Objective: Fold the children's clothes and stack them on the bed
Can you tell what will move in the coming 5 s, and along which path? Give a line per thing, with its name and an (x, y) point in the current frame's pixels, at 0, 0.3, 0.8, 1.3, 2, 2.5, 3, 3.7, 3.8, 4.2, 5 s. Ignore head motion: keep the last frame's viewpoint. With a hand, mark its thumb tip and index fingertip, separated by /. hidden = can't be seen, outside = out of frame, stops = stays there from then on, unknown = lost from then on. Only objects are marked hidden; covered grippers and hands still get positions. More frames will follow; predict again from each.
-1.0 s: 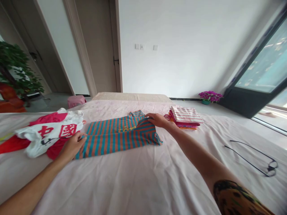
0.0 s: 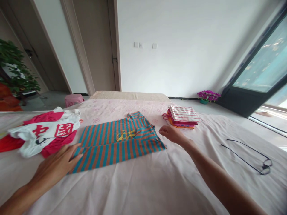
teal and orange striped T-shirt: (116, 142) (115, 142) (116, 140) (116, 142) (116, 141) (117, 146) (115, 147) stops
left hand: (80, 154)/(81, 145) (88, 147)/(87, 146) (99, 158)/(104, 145) (92, 134)/(94, 131) (91, 131)/(91, 128) (86, 142)/(89, 140) (80, 141)/(82, 139) unknown
right hand: (160, 133)/(160, 134) (139, 130)/(140, 126) (135, 134)/(135, 125) (145, 118)/(143, 117) (143, 115)/(142, 113) (151, 133)/(146, 131) (156, 140)/(149, 139) (154, 147)/(145, 143) (154, 147)/(146, 143) (155, 147)/(146, 142) (151, 147)/(146, 144)

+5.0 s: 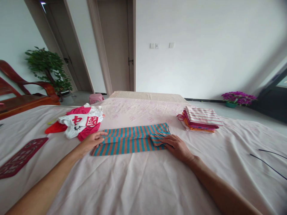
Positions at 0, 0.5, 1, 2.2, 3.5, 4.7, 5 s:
teal and orange striped T-shirt: (130, 140) (130, 140) (132, 141) (134, 140) (134, 141) (150, 139) (150, 138)
left hand: (106, 139)/(107, 135) (104, 141)/(105, 139) (100, 145)/(102, 145) (120, 137)/(119, 129) (110, 139)/(106, 140) (145, 132)/(146, 131) (149, 140)/(148, 130)
right hand: (165, 144)/(160, 141) (166, 143)/(161, 141) (166, 147)/(162, 147) (152, 137)/(153, 128) (152, 141)/(150, 131) (156, 139)/(151, 135) (154, 140)/(150, 136)

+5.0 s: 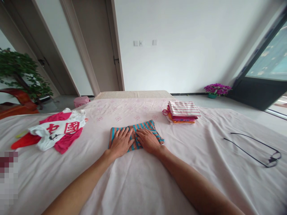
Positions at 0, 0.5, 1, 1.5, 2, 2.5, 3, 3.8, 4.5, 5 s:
teal and orange striped T-shirt: (135, 136) (133, 137) (133, 136) (145, 134) (150, 131) (149, 131) (149, 133) (137, 134) stops
left hand: (133, 139)/(132, 129) (112, 135)/(106, 130) (119, 133)/(119, 130) (142, 125)/(141, 119) (146, 131)/(144, 123) (152, 134)/(148, 126) unknown
right hand: (138, 138)/(135, 134) (150, 126)/(146, 124) (128, 135)/(128, 135) (142, 124)/(139, 124) (156, 130)/(150, 121) (154, 129)/(152, 121) (161, 128)/(160, 125) (155, 135)/(149, 131) (150, 142)/(145, 139) (145, 140)/(146, 141)

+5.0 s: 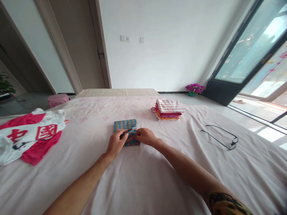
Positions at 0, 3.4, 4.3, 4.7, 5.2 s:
teal and orange striped T-shirt: (127, 131) (171, 105) stops
white CHINA print T-shirt: (23, 137) (23, 137) (22, 127) (119, 135) (120, 134)
left hand: (128, 134)/(129, 133) (118, 130)/(121, 131) (13, 127)/(8, 131) (98, 127)/(100, 124) (100, 122)/(99, 123)
right hand: (135, 138)/(136, 139) (161, 103)/(161, 100) (141, 130)/(137, 128) (146, 122)/(145, 120) unknown

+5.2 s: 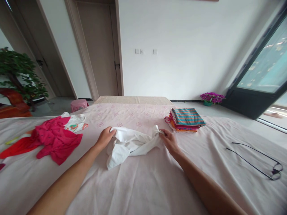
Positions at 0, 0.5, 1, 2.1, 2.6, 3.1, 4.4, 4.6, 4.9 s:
white CHINA print T-shirt: (134, 143) (135, 143) (133, 142) (99, 126) (79, 134) (96, 136) (135, 146) stops
left hand: (116, 130)/(115, 130) (107, 133)/(106, 128) (111, 131)/(112, 130) (87, 100)/(89, 97) unknown

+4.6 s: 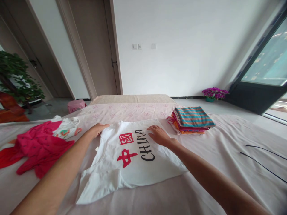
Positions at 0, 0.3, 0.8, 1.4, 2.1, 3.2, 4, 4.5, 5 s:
white CHINA print T-shirt: (134, 155) (133, 155) (133, 155) (132, 154) (133, 153) (134, 155) (133, 139) (132, 141) (130, 153)
left hand: (113, 125)/(109, 128) (106, 123)/(107, 114) (110, 124)/(109, 122) (116, 128)/(116, 120) (116, 134)/(115, 128) (95, 180)/(93, 180) (105, 135)/(103, 128) (97, 155)/(97, 145) unknown
right hand: (150, 134)/(147, 130) (150, 133)/(148, 129) (149, 133)/(148, 129) (148, 133)/(150, 127) (163, 127)/(160, 125) (187, 179)/(175, 175) (166, 134)/(164, 131) (169, 140)/(169, 134) (178, 150)/(175, 144)

